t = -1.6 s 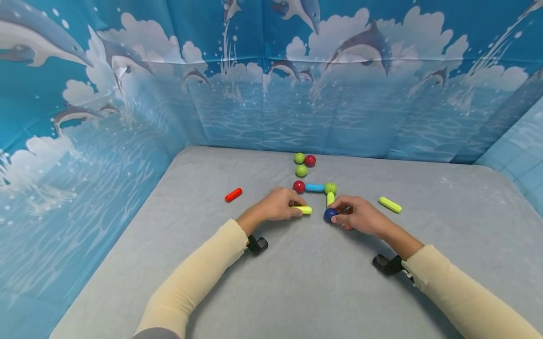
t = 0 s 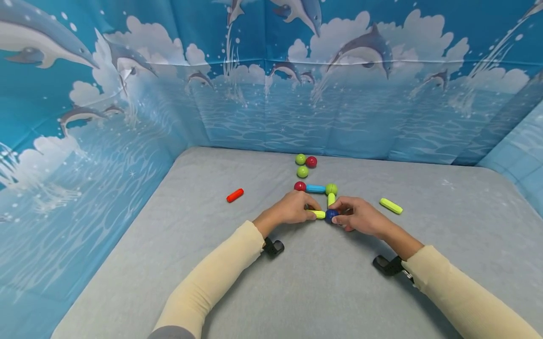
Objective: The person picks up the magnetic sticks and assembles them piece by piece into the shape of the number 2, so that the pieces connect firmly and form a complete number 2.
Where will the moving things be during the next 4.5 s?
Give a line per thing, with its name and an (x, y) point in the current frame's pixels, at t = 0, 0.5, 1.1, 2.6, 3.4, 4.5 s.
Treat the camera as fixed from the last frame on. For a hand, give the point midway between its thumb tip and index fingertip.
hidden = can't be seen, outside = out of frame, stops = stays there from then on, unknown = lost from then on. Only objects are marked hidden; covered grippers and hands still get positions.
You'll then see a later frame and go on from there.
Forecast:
green magnetic ball: (303, 171) (303, 171) (303, 171) (293, 170) (279, 207) (288, 212)
left hand: (327, 215) (326, 215) (312, 170) (302, 169) (290, 209) (297, 212)

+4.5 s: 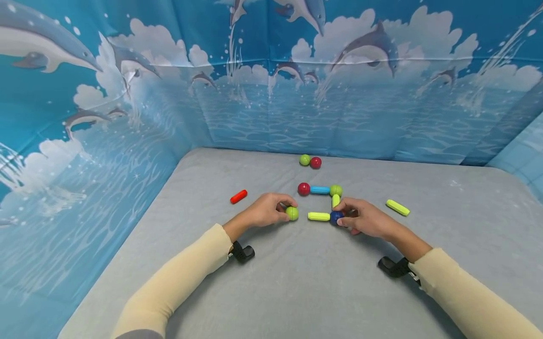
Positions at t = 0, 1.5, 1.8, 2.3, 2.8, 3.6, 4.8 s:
red magnetic stick: (238, 197) (238, 197) (238, 197) (238, 197) (239, 197) (241, 200) (285, 231)
left hand: (302, 213) (311, 215) (310, 213) (259, 186) (250, 193) (255, 198) (297, 225)

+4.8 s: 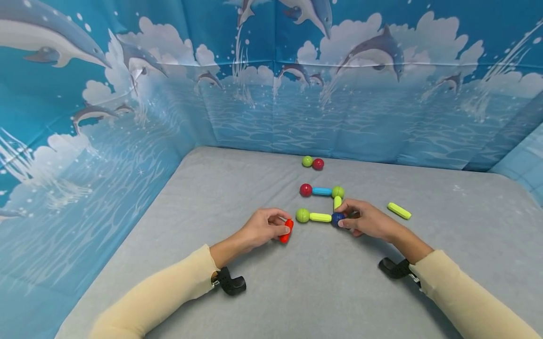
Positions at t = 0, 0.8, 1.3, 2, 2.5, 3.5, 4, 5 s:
red magnetic stick: (287, 232) (298, 230) stops
left hand: (299, 226) (307, 224) (310, 224) (310, 224) (301, 213) (314, 214) stops
right hand: (343, 219) (344, 219) (344, 219) (344, 218) (344, 218) (344, 219) (343, 218) (371, 210)

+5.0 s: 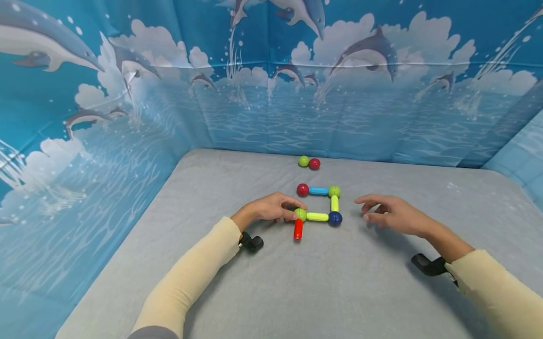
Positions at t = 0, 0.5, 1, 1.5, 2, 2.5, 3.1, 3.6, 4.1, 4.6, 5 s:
red magnetic ball: (315, 164) (315, 164) (315, 164) (315, 164) (315, 164) (315, 164) (314, 168) (314, 171) (321, 163) (334, 165) (339, 166)
right hand: (366, 209) (390, 196) (392, 188) (388, 193) (395, 208) (355, 173) (326, 167) (323, 171) (327, 162) (338, 165) (345, 168)

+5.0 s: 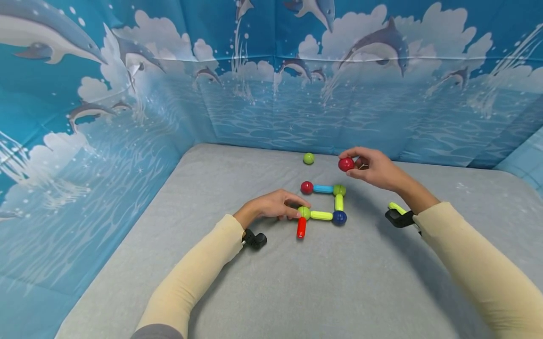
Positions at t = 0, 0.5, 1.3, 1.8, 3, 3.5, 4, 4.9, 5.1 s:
red magnetic ball: (346, 164) (363, 174) (314, 244) (303, 246) stops
left hand: (314, 212) (314, 212) (314, 212) (314, 212) (314, 212) (309, 208) (297, 222) (309, 245) (310, 245)
right hand: (352, 166) (366, 175) (322, 248) (313, 249) (315, 250) (322, 243) (377, 203) (346, 169) (336, 161)

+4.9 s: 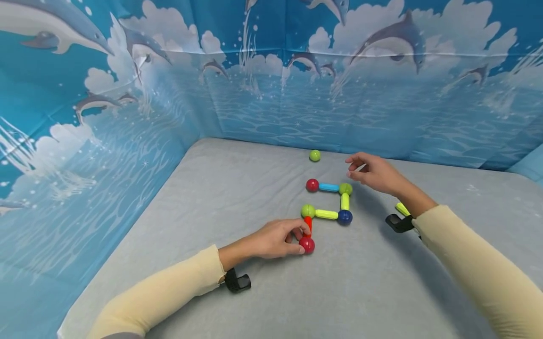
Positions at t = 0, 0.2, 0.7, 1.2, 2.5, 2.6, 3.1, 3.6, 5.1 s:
green magnetic ball: (315, 155) (315, 155) (315, 155) (316, 162) (341, 156) (344, 162) (355, 215) (354, 229) (328, 245)
right hand: (354, 168) (344, 160) (330, 151) (324, 160) (343, 158) (346, 164) (362, 219) (361, 232) (334, 246)

